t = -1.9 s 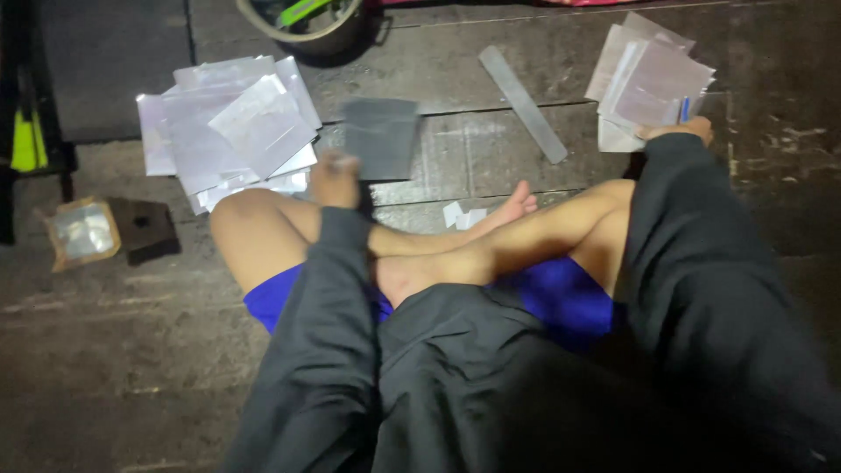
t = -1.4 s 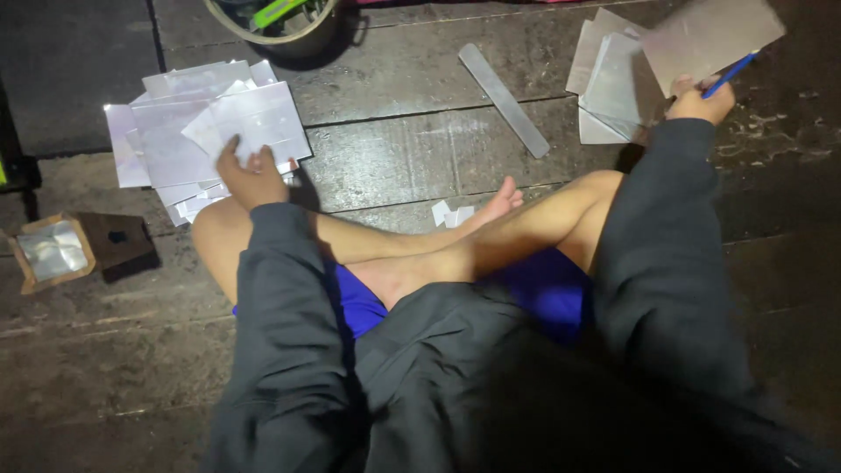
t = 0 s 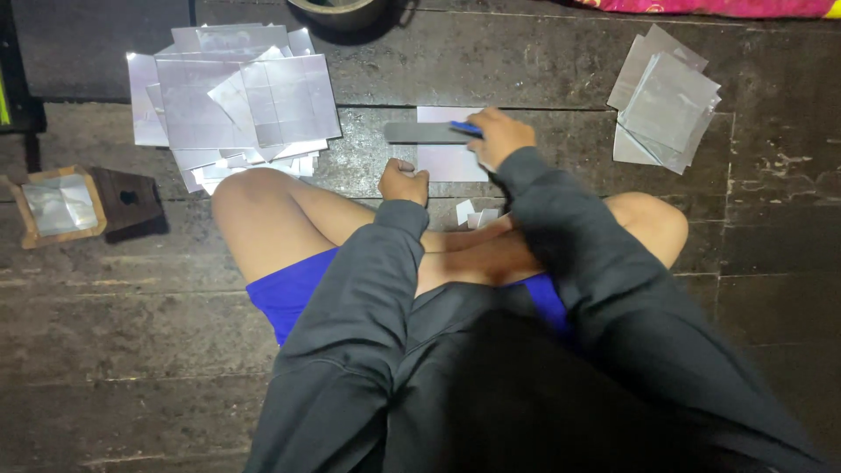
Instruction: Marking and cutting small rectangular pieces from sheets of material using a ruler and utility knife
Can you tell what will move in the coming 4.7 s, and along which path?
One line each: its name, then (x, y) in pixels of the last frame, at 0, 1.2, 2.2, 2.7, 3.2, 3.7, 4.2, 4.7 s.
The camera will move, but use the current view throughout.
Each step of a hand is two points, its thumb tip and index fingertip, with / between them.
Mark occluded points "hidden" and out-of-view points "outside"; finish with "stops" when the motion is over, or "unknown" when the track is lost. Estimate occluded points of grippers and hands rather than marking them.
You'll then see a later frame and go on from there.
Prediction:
metal ruler: (444, 133) (433, 107) (432, 111) (436, 110) (460, 116) (538, 76) (486, 80) (436, 131)
blue utility knife: (469, 129) (504, 102) (471, 101) (453, 101) (479, 112) (557, 104) (517, 110) (458, 134)
left hand: (419, 172)/(410, 169) (420, 141)/(411, 105) (423, 144)/(416, 109) (434, 157)/(416, 130) (451, 174)/(420, 137) (417, 160)/(405, 147) (447, 179)/(440, 185) (444, 173)/(441, 181)
right hand: (476, 143)/(472, 121) (498, 117)/(504, 111) (473, 124)/(476, 133) (457, 128)/(462, 101) (495, 131)/(493, 102) (541, 129)/(549, 116) (504, 136)/(511, 121) (467, 151)/(461, 129)

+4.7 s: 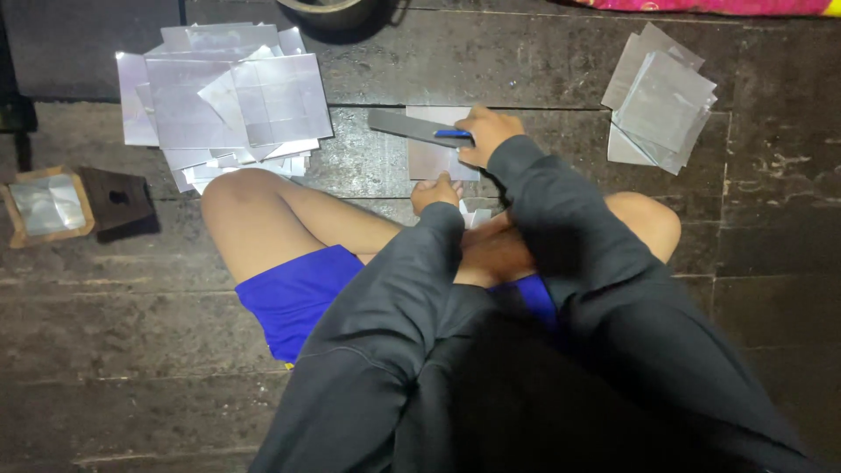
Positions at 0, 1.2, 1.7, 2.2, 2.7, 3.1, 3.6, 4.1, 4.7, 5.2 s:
metal ruler: (434, 131) (424, 109) (427, 114) (427, 111) (447, 124) (523, 101) (478, 103) (426, 132) (427, 113) (427, 109)
blue utility knife: (455, 134) (481, 107) (426, 127) (441, 119) (455, 111) (534, 115) (510, 114) (445, 134) (532, 82) (427, 124)
left hand: (442, 173)/(439, 182) (423, 148)/(412, 113) (424, 150)/(415, 111) (427, 148)/(415, 110) (456, 171)/(412, 138) (441, 171)/(403, 130) (427, 178)/(420, 184) (448, 174)/(434, 193) (428, 152)/(414, 106) (422, 151)/(413, 105)
right hand: (464, 151)/(457, 129) (479, 119)/(487, 111) (441, 125)/(439, 124) (521, 122)/(524, 128) (474, 139)/(468, 105) (515, 141)/(523, 132) (491, 143)/(498, 120) (453, 140)/(447, 128) (532, 95)/(532, 88) (443, 127)/(440, 125)

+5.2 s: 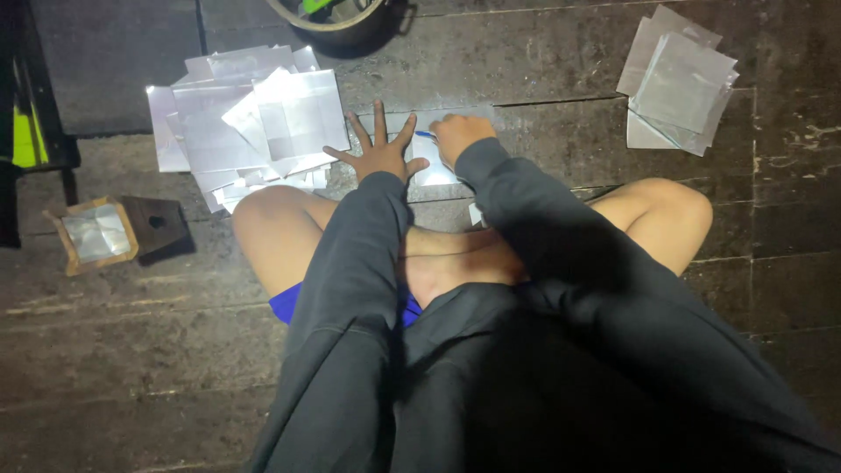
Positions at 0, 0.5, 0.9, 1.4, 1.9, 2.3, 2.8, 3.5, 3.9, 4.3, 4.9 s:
metal ruler: (426, 120) (419, 119) (429, 120) (500, 127) (497, 74) (421, 131) (412, 122) (412, 124) (406, 120) (415, 123) (470, 113)
blue utility knife: (427, 134) (444, 124) (459, 116) (530, 134) (521, 106) (441, 126) (443, 119) (430, 142) (431, 131) (468, 115) (501, 119)
left hand: (424, 161)/(411, 117) (425, 159)/(411, 115) (453, 168)/(424, 139) (444, 172)/(409, 143) (433, 183)/(432, 188) (442, 176)/(435, 187) (424, 165)/(417, 161) (411, 158)/(401, 118) (412, 156)/(399, 114) (414, 158)/(397, 118) (416, 174)/(386, 160)
right hand: (443, 135)/(440, 134) (478, 130)/(480, 136) (479, 142)/(465, 101) (533, 162)/(538, 134) (509, 134)/(517, 109) (455, 153)/(449, 122) (453, 132)/(452, 117) (441, 142)/(444, 141) (450, 132)/(453, 136) (476, 128)/(487, 119) (507, 150)/(516, 123)

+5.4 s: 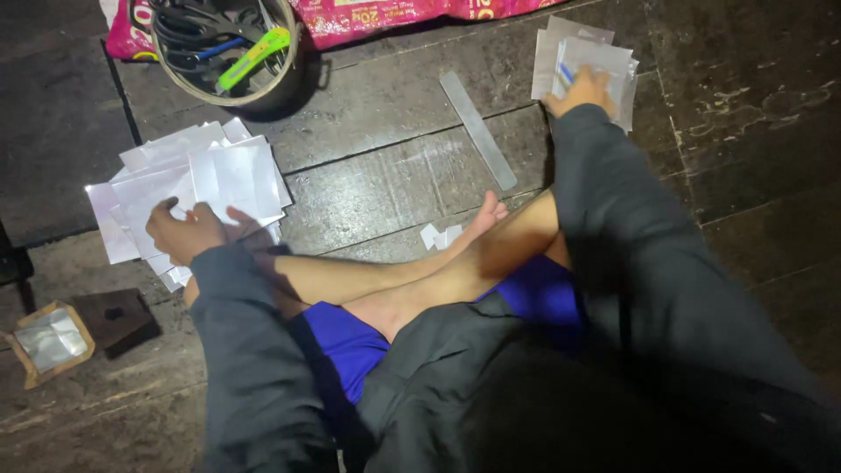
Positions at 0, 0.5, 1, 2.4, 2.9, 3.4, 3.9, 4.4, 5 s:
metal ruler: (478, 130) (478, 130) (478, 130) (379, 162) (358, 161) (367, 159) (358, 160) stops
blue utility knife: (566, 75) (555, 88) (427, 190) (394, 162) (407, 153) (444, 123) (407, 141) (418, 130) (368, 167)
square silver sheet: (236, 181) (233, 177) (221, 192) stops
square silver sheet: (594, 74) (581, 73) (393, 167) (382, 191) (369, 189) (375, 188) (366, 186) (370, 182) (362, 190)
left hand: (204, 208)/(177, 200) (230, 204)/(214, 198) (353, 183)/(361, 186) (378, 212)/(364, 212) (380, 203)/(349, 163) (378, 203)/(350, 162) (377, 200)/(344, 158) stops
right hand: (544, 102)/(579, 77) (563, 107)/(575, 101) (446, 181)/(426, 164) (405, 163)/(400, 157) (420, 156)/(408, 149) (435, 136)/(443, 120) (416, 155)/(418, 134) (417, 150)/(425, 125) (385, 168)/(389, 173)

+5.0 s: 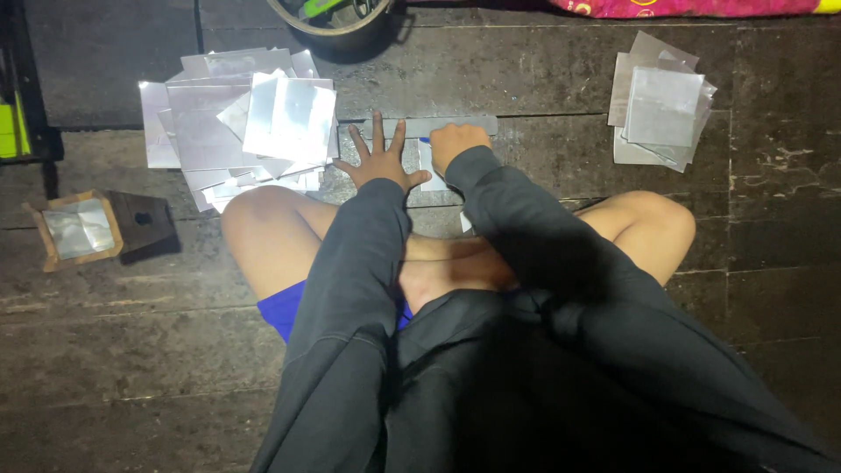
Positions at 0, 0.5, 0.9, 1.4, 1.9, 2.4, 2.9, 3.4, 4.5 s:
metal ruler: (427, 127) (425, 132) (444, 145) (475, 122) (498, 108) (430, 145) (436, 134) (430, 131) (422, 130)
blue utility knife: (426, 139) (482, 122) (453, 135) (488, 125) (511, 110) (436, 145) (437, 135) (487, 126) hidden
left hand: (427, 174)/(400, 123) (429, 178)/(401, 128) (429, 174)/(386, 134) (427, 151)/(407, 147) (434, 188)/(407, 183) (441, 187)/(415, 186) (424, 174)/(411, 136) (425, 168)/(411, 128) (426, 173)/(408, 129)
right hand: (443, 144)/(444, 151) (495, 126)/(495, 121) (460, 159)/(469, 129) (475, 143)/(490, 137) (490, 135)/(501, 125) (448, 156)/(443, 141) (442, 145)/(443, 126) (487, 140)/(489, 121) (509, 131)/(515, 135)

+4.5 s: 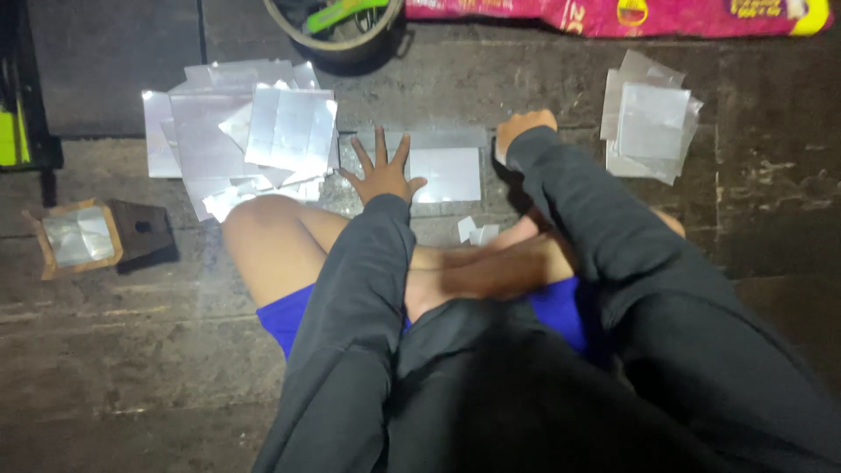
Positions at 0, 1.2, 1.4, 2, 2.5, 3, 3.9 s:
metal ruler: (422, 138) (456, 144) (485, 116) (420, 151) (420, 145) stops
blue utility knife: hidden (475, 149) (503, 121) (439, 149) (446, 142) (490, 131) (453, 151)
left hand: (424, 180)/(408, 138) (417, 178)/(410, 177) (423, 201)/(416, 206) (446, 199)/(439, 209) (420, 186)/(414, 163) (413, 173)/(407, 141) (414, 173)/(408, 139)
right hand: (506, 141)/(511, 145) (469, 163)/(471, 150) (490, 138)/(490, 126) (443, 173)/(440, 148) (443, 166)/(443, 140) (479, 153)/(488, 136) (468, 155)/(463, 153)

